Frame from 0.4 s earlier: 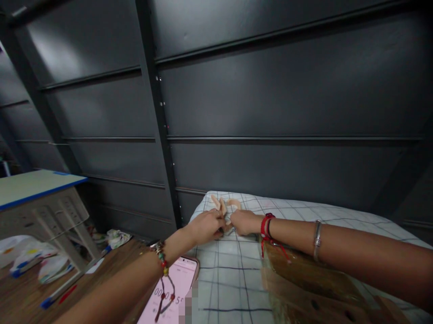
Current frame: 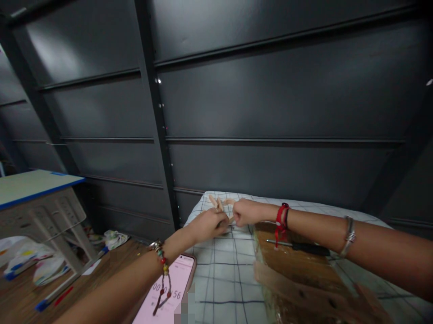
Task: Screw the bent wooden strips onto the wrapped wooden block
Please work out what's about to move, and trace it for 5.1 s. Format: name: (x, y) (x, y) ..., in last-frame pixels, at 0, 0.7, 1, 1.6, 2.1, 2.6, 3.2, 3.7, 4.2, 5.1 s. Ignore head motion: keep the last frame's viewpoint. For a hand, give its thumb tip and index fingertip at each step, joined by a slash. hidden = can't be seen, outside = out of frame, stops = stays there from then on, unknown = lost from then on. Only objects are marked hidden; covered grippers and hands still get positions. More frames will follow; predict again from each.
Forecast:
black-handled screwdriver: (302, 248) (302, 248) (302, 248) (326, 210) outside (422, 248) (385, 264) (380, 265) (380, 264) (376, 255)
small metal screw: hidden (286, 210) (305, 216) (326, 248) (335, 263) (339, 276) (337, 291) (337, 296) (333, 293) hidden
right hand: (233, 225)/(231, 220) (284, 212)/(277, 206) (307, 223)/(298, 216) (333, 206)/(321, 204) (425, 211)/(417, 215) (393, 230)/(391, 231) (357, 251)/(366, 254) (355, 256)/(362, 259) (356, 252)/(362, 256) (353, 254)/(359, 251)

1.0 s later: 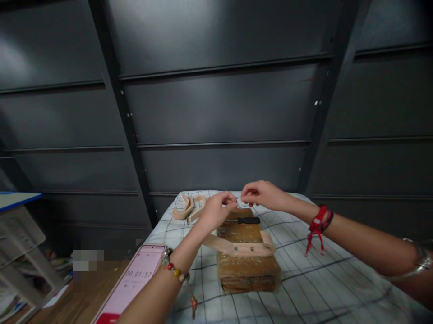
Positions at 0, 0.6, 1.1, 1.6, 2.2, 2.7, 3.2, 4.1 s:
black-handled screwdriver: (245, 221) (251, 193) (269, 195) (264, 201) (255, 213) (256, 215) (257, 215) (259, 212)
small metal screw: (239, 199) (244, 216) (251, 225) (252, 232) (254, 243) (254, 246) (253, 245) hidden
left hand: (236, 205)/(236, 205) (245, 221)/(243, 220) (251, 227)/(252, 227) (252, 234)/(254, 234) (250, 245)/(253, 249) (248, 245)/(254, 250) (251, 244)/(255, 247) (252, 246)/(257, 245)
right hand: (241, 203)/(238, 200) (253, 189)/(250, 189) (265, 182)/(268, 185) (256, 194)/(259, 196) (246, 210)/(250, 211) (248, 214)/(251, 214) stops

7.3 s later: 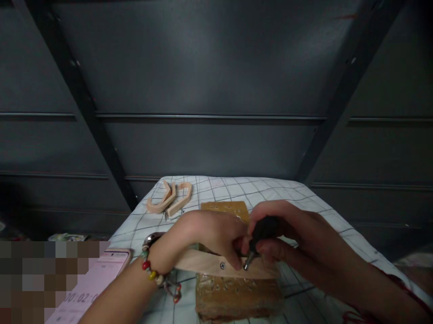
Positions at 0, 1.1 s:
black-handled screwdriver: (260, 238) (260, 248)
left hand: (240, 272)/(244, 259) (244, 274)/(251, 268)
right hand: (255, 244)/(248, 227) (259, 251)/(247, 252)

